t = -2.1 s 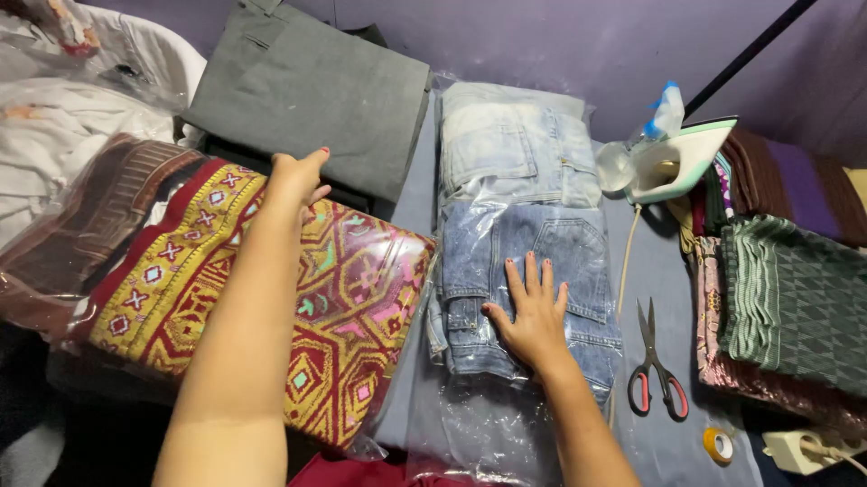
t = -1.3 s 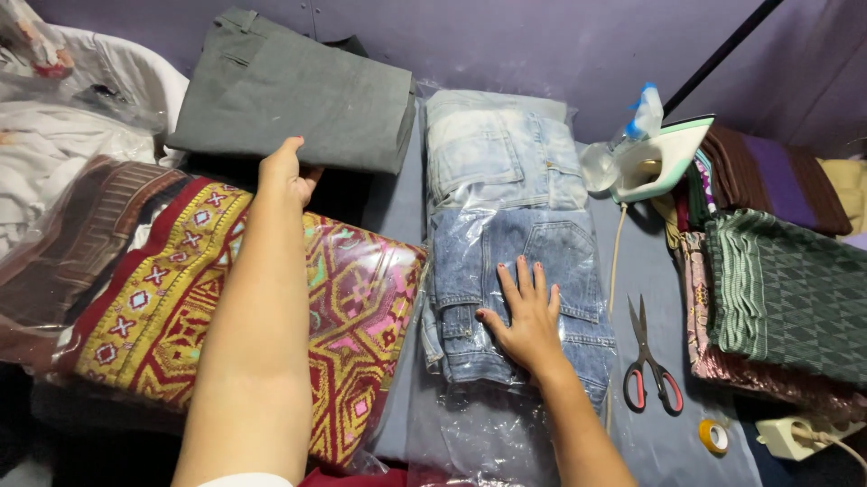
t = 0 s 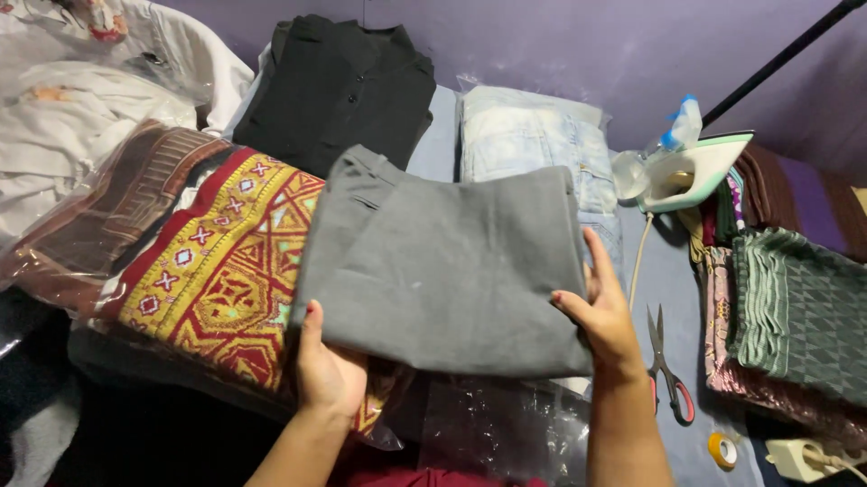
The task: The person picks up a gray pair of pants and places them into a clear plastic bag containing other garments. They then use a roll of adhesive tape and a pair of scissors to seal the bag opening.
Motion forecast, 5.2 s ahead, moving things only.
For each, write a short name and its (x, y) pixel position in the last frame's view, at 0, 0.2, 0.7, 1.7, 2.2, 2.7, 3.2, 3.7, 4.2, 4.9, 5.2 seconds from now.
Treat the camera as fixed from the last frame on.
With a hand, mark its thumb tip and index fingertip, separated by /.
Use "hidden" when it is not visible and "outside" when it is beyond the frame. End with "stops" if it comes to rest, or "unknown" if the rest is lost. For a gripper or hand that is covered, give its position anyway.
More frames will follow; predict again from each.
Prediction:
gray folded pants: (447, 271) (524, 298) (552, 323) (570, 332) (558, 298) (553, 296) (551, 291) (569, 276) (571, 282) (554, 276) (547, 289)
left hand: (308, 308)/(328, 282) (395, 308)/(392, 290) (488, 282)/(445, 250) (508, 310)/(481, 266) (500, 250)/(493, 207) (506, 215)/(500, 196) (550, 421)/(573, 336) (527, 340)/(552, 297) (524, 330)/(504, 315) (544, 310)/(519, 276) (544, 308)/(526, 272)
right hand: (556, 299)/(583, 231) (619, 344)/(651, 284) (650, 334)/(641, 321) (636, 343)/(652, 327) (651, 323)/(644, 312) (656, 294)/(657, 269) (651, 272)/(645, 262) (656, 282)/(647, 273) (652, 301)/(643, 284) (556, 369)/(555, 332) (593, 388)/(594, 346)

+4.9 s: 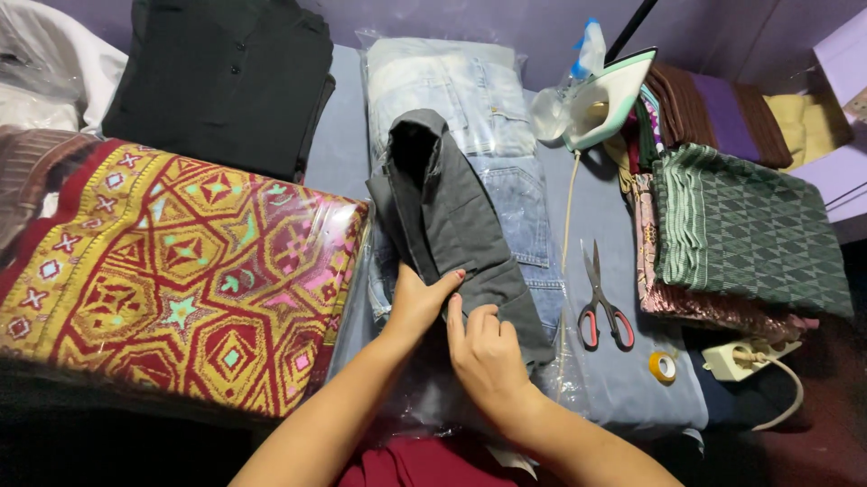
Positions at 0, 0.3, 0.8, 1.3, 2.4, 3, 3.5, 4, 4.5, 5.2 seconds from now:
gray folded pants: (461, 237) (459, 251) (492, 372) (576, 377) (612, 398) (569, 408) (625, 436) (575, 382) (545, 324) (613, 353)
left hand: (459, 272)/(433, 242) (457, 271)/(438, 237) (490, 369)/(479, 347) (450, 296)/(429, 249) (570, 351)/(559, 307) (539, 357)/(556, 325) (592, 382)/(595, 352) (552, 327)/(531, 297) (535, 310)/(489, 288) (507, 307)/(508, 289)
right hand: (471, 330)/(464, 294) (498, 343)/(495, 302) (527, 352)/(498, 302) (612, 417)/(606, 375) (634, 435)/(600, 396) (574, 399)/(576, 371) (608, 422)/(601, 401) (636, 367)/(619, 359) (538, 358)/(589, 312) (704, 408)/(698, 342)

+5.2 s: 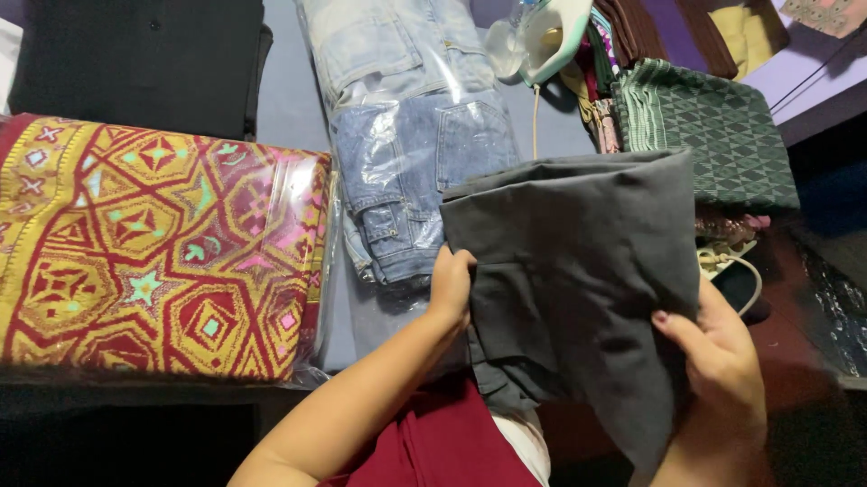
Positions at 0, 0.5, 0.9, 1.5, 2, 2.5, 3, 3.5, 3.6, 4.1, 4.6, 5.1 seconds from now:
gray folded pants: (576, 284) (525, 329) (426, 324) (403, 326) (458, 359) (619, 373) (624, 403) (535, 384) (517, 374) (493, 367) (500, 286) (536, 279)
clear plastic bag of jeans: (427, 173) (427, 173) (427, 173) (427, 173) (427, 173) (427, 173) (437, 177) (456, 177) (451, 175) (428, 167) (409, 151) (411, 150)
left hand: (472, 258)/(472, 240) (472, 247)/(474, 229) (449, 302)/(454, 282) (487, 287)/(493, 268) (529, 326)/(541, 298) (474, 352)/(482, 306) (452, 341)/(442, 340) (526, 313)/(505, 312) (524, 314)/(507, 310) (517, 286)/(500, 286) (518, 336)/(522, 320) (537, 316)/(531, 308)
right hand: (661, 317)/(652, 259) (589, 353)/(584, 298) (452, 450)/(427, 415) (452, 454)/(430, 410) (502, 396)/(550, 337) (637, 410)/(681, 378) (638, 439)/(672, 404) (556, 424)/(572, 378) (540, 411)/(558, 361) (508, 408)/(513, 358) (516, 341)/(538, 315) (561, 328)/(564, 298)

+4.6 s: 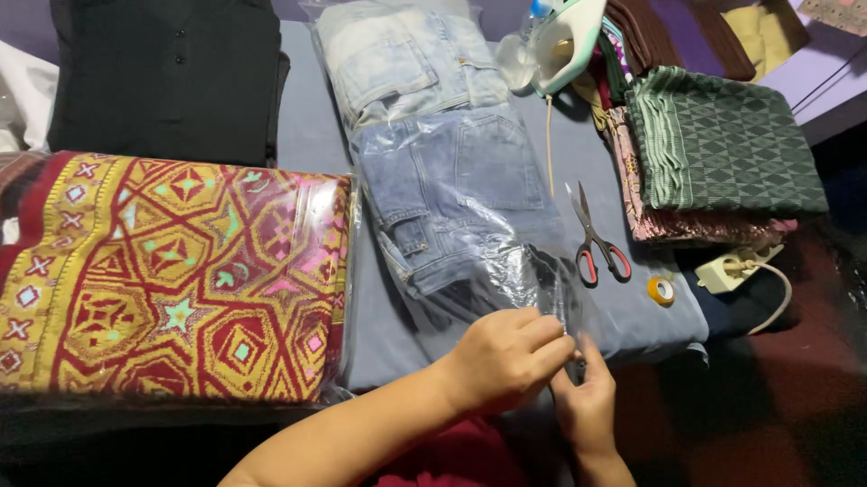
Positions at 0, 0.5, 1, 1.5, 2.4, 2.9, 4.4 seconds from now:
gray folded pants: (531, 304) (567, 296) (495, 244) (455, 233) (489, 223) (480, 216) (462, 234)
left hand: (557, 364)/(562, 348) (578, 344)/(572, 336) (568, 369)/(556, 362) (577, 364)/(567, 354) (568, 367)/(549, 360) (569, 364)/(551, 355) (564, 369)/(549, 362)
right hand: (549, 361)/(571, 334) (595, 347)/(597, 315) (528, 245)/(533, 223) (470, 226)/(472, 196) (528, 183)/(532, 171) (477, 243)/(507, 206) (501, 213)/(543, 186)

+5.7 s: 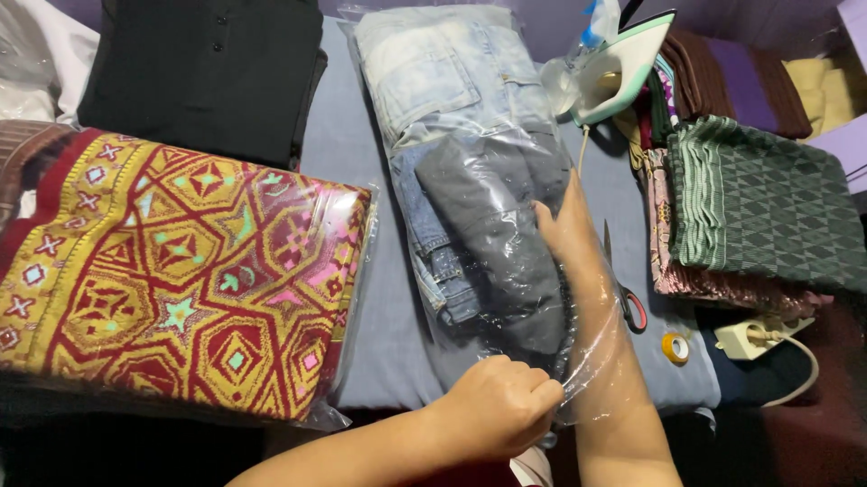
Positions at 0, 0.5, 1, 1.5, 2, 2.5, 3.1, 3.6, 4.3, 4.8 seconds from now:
gray folded pants: (499, 241) (499, 244) (503, 240) (492, 247) (490, 255) (481, 253) (486, 251) (482, 251) (502, 253) (497, 256)
left hand: (547, 410)/(537, 407) (547, 418)/(535, 411) (562, 416)/(549, 410) (535, 438)/(532, 426) (527, 436)/(519, 427) (531, 434)/(518, 429) (519, 431)/(512, 425) (529, 433)/(529, 423) (526, 437)/(526, 425) (523, 448)/(518, 438)
right hand: (537, 204)/(576, 162) (548, 224)/(589, 186) (480, 288)/(484, 224) (440, 245)/(426, 212) (424, 219)/(412, 180) (500, 200)/(524, 162) (548, 210)/(582, 176) (536, 208)/(574, 177) (421, 304)/(419, 254) (417, 228)/(403, 190)

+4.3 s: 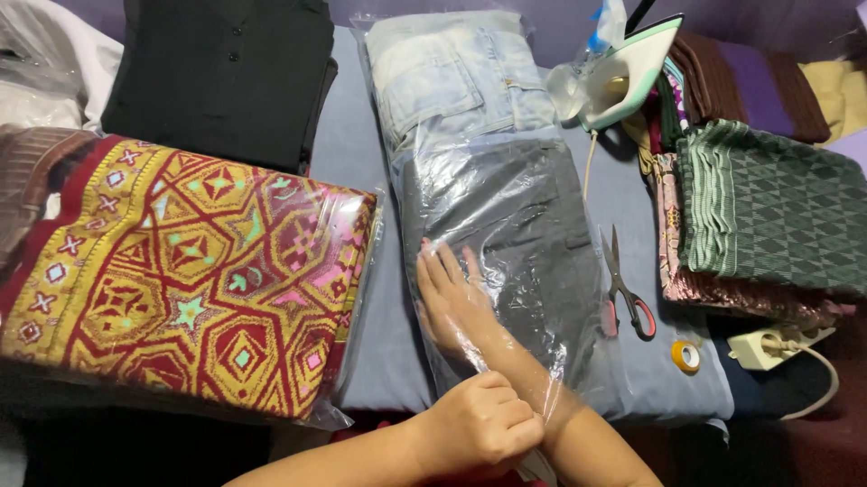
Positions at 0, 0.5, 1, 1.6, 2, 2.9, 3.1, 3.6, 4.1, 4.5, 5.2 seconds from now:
gray folded pants: (504, 257) (499, 260) (494, 259) (491, 263) (494, 265) (498, 267) (495, 268) stops
left hand: (525, 441)/(525, 429) (522, 452)/(517, 442) (517, 439)/(507, 433) (510, 445)/(501, 439) (515, 446)/(505, 442) (486, 300)/(464, 269) (456, 260)/(399, 223) (414, 266)/(421, 273) (416, 257)/(407, 265) (414, 323)/(379, 303) (491, 411)/(472, 360)
right hand: (424, 308)/(421, 258) (419, 232)/(406, 195) (429, 284)/(435, 243) (453, 315)/(468, 270) (507, 291)/(535, 252) (518, 240)/(543, 204) (500, 221)/(517, 185) (414, 338)/(430, 284) (406, 327)/(413, 279) (483, 395)/(488, 358) (555, 350)/(606, 320)

